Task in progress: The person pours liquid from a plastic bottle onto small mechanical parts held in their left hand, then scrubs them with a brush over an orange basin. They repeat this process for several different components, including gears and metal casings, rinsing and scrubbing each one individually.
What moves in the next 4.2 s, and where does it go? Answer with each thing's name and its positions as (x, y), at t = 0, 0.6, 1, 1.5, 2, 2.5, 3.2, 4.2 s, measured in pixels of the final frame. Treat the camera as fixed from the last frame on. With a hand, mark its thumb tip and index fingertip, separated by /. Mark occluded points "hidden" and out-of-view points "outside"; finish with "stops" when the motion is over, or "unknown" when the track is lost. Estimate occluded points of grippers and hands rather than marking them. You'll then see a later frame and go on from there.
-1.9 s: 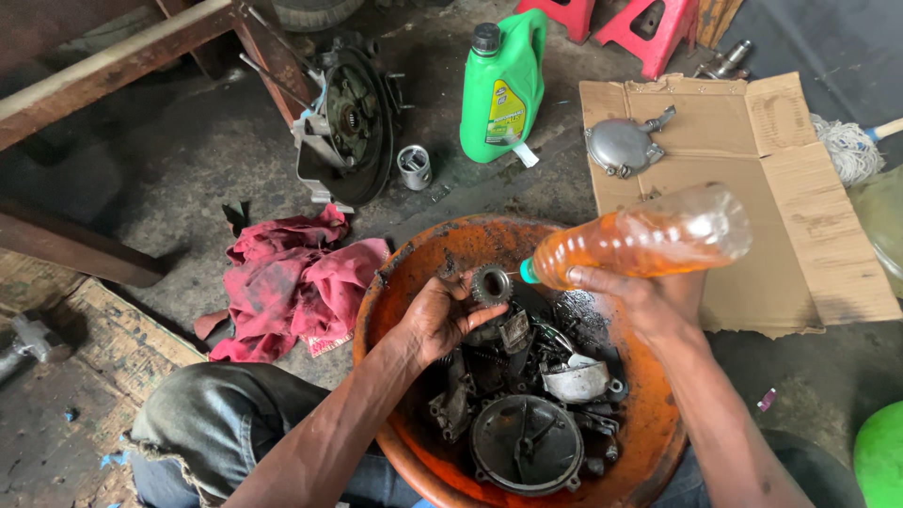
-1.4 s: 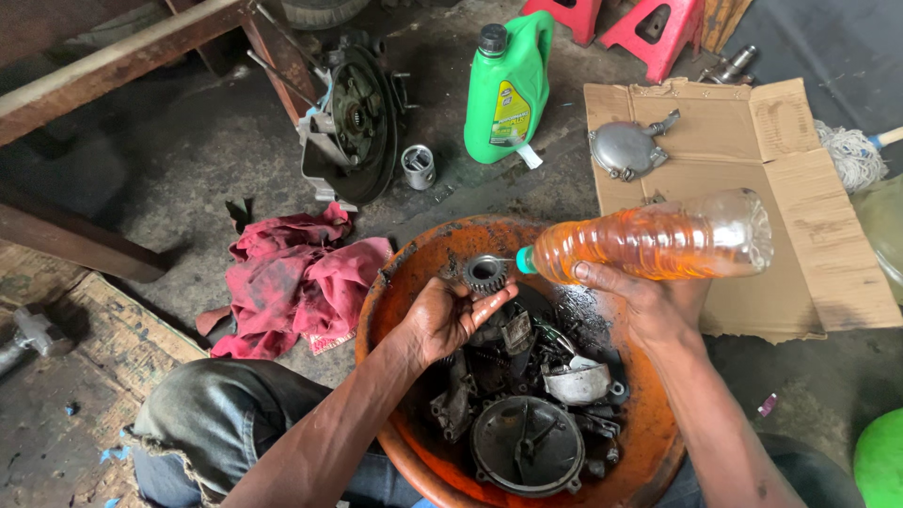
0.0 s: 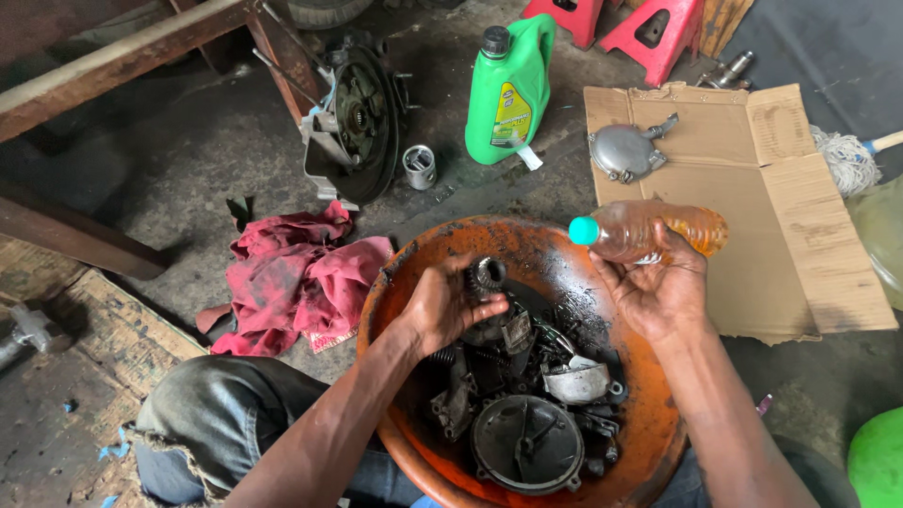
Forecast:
clear plastic bottle with teal cap and orange liquid: (649, 231) (647, 232) (652, 231) (650, 231) (650, 232) (610, 214) (565, 189) (562, 191)
small steel gear: (487, 277) (507, 279) (514, 285) (514, 279) (514, 271) (502, 281) (511, 275) (531, 276)
left hand: (475, 257)/(494, 272) (494, 274)/(501, 279) (526, 320)/(503, 291) (524, 313)/(509, 296) (522, 296)/(505, 293) (509, 279)/(481, 302) (513, 304)/(494, 294) (498, 321)/(514, 285)
right hand: (662, 222)/(627, 222) (661, 223)/(628, 221) (667, 221)/(632, 219) (666, 221)/(630, 219) (668, 220)/(631, 219) (626, 190)/(601, 203) (606, 181)/(594, 190) (555, 262)/(535, 273)

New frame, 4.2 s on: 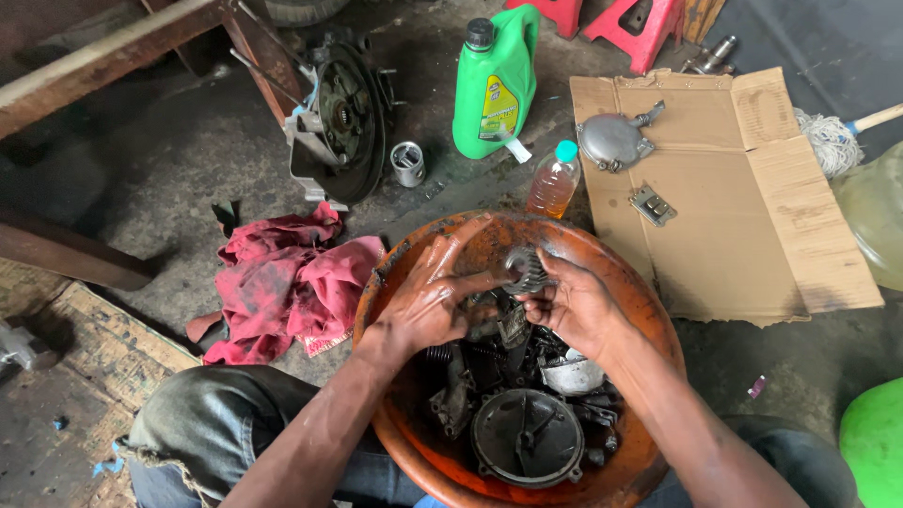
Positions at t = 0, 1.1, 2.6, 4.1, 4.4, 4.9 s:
small steel gear: (525, 270) (537, 268) (513, 275) (468, 247) (484, 258) (495, 257)
small worn scrubbing brush: (514, 326) (514, 326) (514, 326) (519, 270) (492, 276) (504, 287)
left hand: (494, 317)/(508, 280) (444, 234)/(487, 232) (470, 261)/(501, 289) (445, 240)/(477, 254) (468, 256)/(480, 265) (476, 265)/(489, 256)
right hand: (548, 254)/(529, 267) (558, 255)/(544, 251) (521, 251)/(511, 269) (526, 281)/(539, 258) (493, 284)/(508, 269) (519, 273)/(506, 285)

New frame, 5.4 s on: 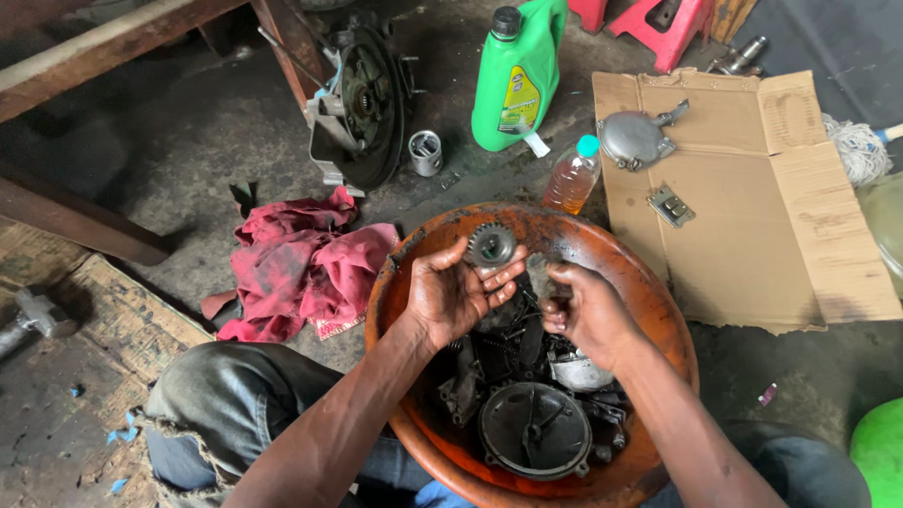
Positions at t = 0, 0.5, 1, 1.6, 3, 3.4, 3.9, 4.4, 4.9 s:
small steel gear: (491, 244) (484, 259) (489, 270) (489, 272) (490, 274) (475, 272) (467, 267) (489, 269) (486, 269)
small worn scrubbing brush: (540, 277) (541, 276) (507, 281) (502, 285) (499, 289) (534, 286) (538, 294) (506, 287) (493, 290)
left hand: (459, 236)/(506, 240) (460, 238)/(497, 244) (481, 249)/(489, 257) (483, 255)/(498, 260) (488, 244)/(502, 258) (458, 246)/(490, 248) (456, 241)/(485, 251) (474, 255)/(487, 233) (488, 245)/(488, 236)
right hand: (556, 270)/(548, 278) (530, 286)/(535, 280) (493, 288)/(508, 284) (489, 296)/(501, 278) (510, 284)/(500, 293) (544, 282)/(534, 285) (536, 277)/(541, 292) (512, 292)/(526, 286) (483, 300)/(483, 294)

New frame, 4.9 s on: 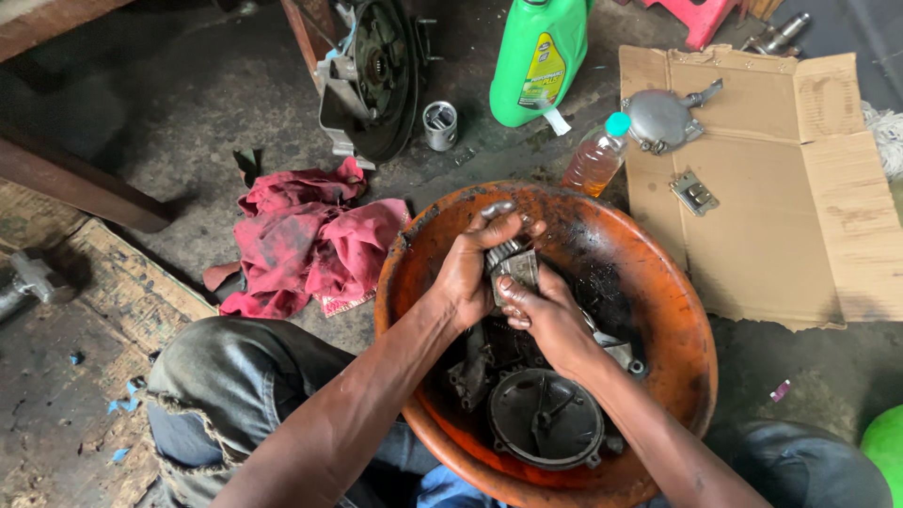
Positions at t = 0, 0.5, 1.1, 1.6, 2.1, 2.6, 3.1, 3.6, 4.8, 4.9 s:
small steel gear: (505, 251) (499, 256) (486, 261) (475, 264) (488, 260) (485, 258) (491, 252) (506, 253) (487, 242) (487, 245)
small worn scrubbing brush: (515, 274) (511, 279) (531, 284) (519, 325) (503, 323) (564, 315) (578, 308) (530, 326) (605, 297) (599, 297)
left hand: (510, 225)/(508, 216) (498, 238)/(523, 227) (469, 230)/(499, 232) (459, 232)/(495, 235) (478, 236)/(488, 237) (475, 240)/(475, 244) (469, 213)/(490, 223) (499, 225)/(499, 216) (471, 208)/(494, 214) (473, 211)/(495, 216)
right hand: (500, 283)/(501, 277) (500, 289)/(500, 273) (525, 294)/(521, 296) (525, 343)/(520, 318) (507, 339)/(521, 316) (587, 315)/(549, 322) (604, 306)/(565, 295) (531, 347)/(543, 315) (632, 292)/(586, 290) (627, 291)/(581, 291)

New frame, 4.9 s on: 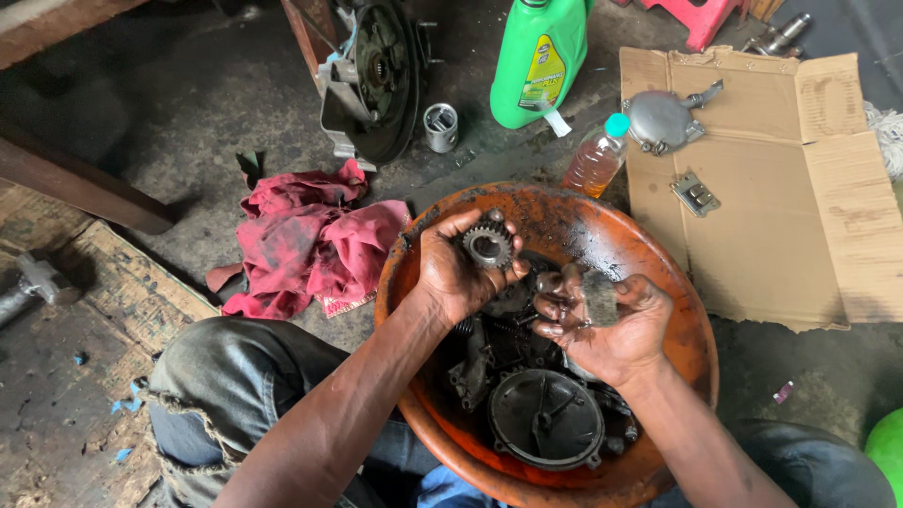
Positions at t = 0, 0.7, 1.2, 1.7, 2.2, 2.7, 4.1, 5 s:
small steel gear: (487, 246) (490, 245) (517, 253) (517, 253) (498, 242) (507, 245) (486, 246) (497, 260)
small worn scrubbing brush: (598, 298) (552, 272) (528, 273) (525, 276) (561, 262) (538, 271) (547, 274) (506, 279)
left hand: (473, 212)/(495, 217) (477, 217)/(491, 217) (512, 231)/(518, 232) (509, 231)/(514, 238) (483, 214)/(503, 219) (491, 225)/(505, 220) (463, 213)/(491, 220) (498, 219)/(497, 241)
right hand: (626, 291)/(581, 291) (544, 286)/(545, 277) (518, 280)/(525, 271) (511, 281)/(520, 261) (550, 272)/(547, 247) (528, 282)/(554, 246) (539, 276)/(525, 272) (497, 285)/(509, 264)

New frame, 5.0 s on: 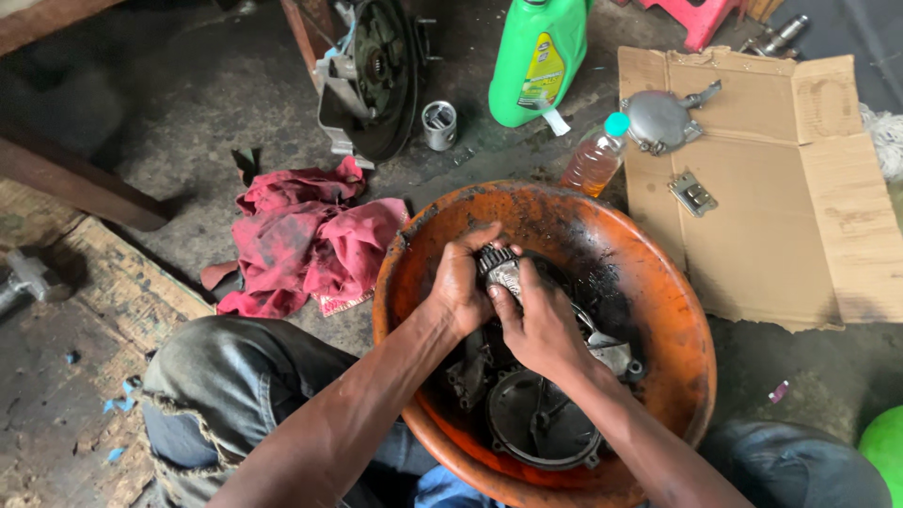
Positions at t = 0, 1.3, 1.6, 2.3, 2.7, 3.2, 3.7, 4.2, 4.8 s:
clear plastic bottle with teal cap and orange liquid: (595, 157) (595, 157) (595, 157) (603, 166) (682, 216) (720, 237) (726, 240) (719, 245) (735, 238)
small steel gear: (495, 260) (489, 248) (495, 247) (508, 245) (510, 273) (512, 287) (511, 294) (511, 284) (504, 269)
small worn scrubbing brush: (505, 278) (558, 269) (551, 287) (542, 313) stops
left hand: (497, 218)/(496, 240) (486, 229)/(518, 250) (486, 223)/(516, 249) (486, 216)/(510, 228) (509, 235)/(515, 247) (519, 252)/(534, 266) (529, 251)/(504, 254) (494, 228)/(506, 260) (493, 242)/(511, 247)
right hand: (496, 285)/(508, 264) (566, 264)/(554, 268) (549, 298)/(558, 272) (637, 135)/(605, 153) (663, 227)/(652, 225) (616, 274)/(639, 229) (625, 276)/(649, 229) (621, 279)/(637, 235) (634, 276)/(651, 234)

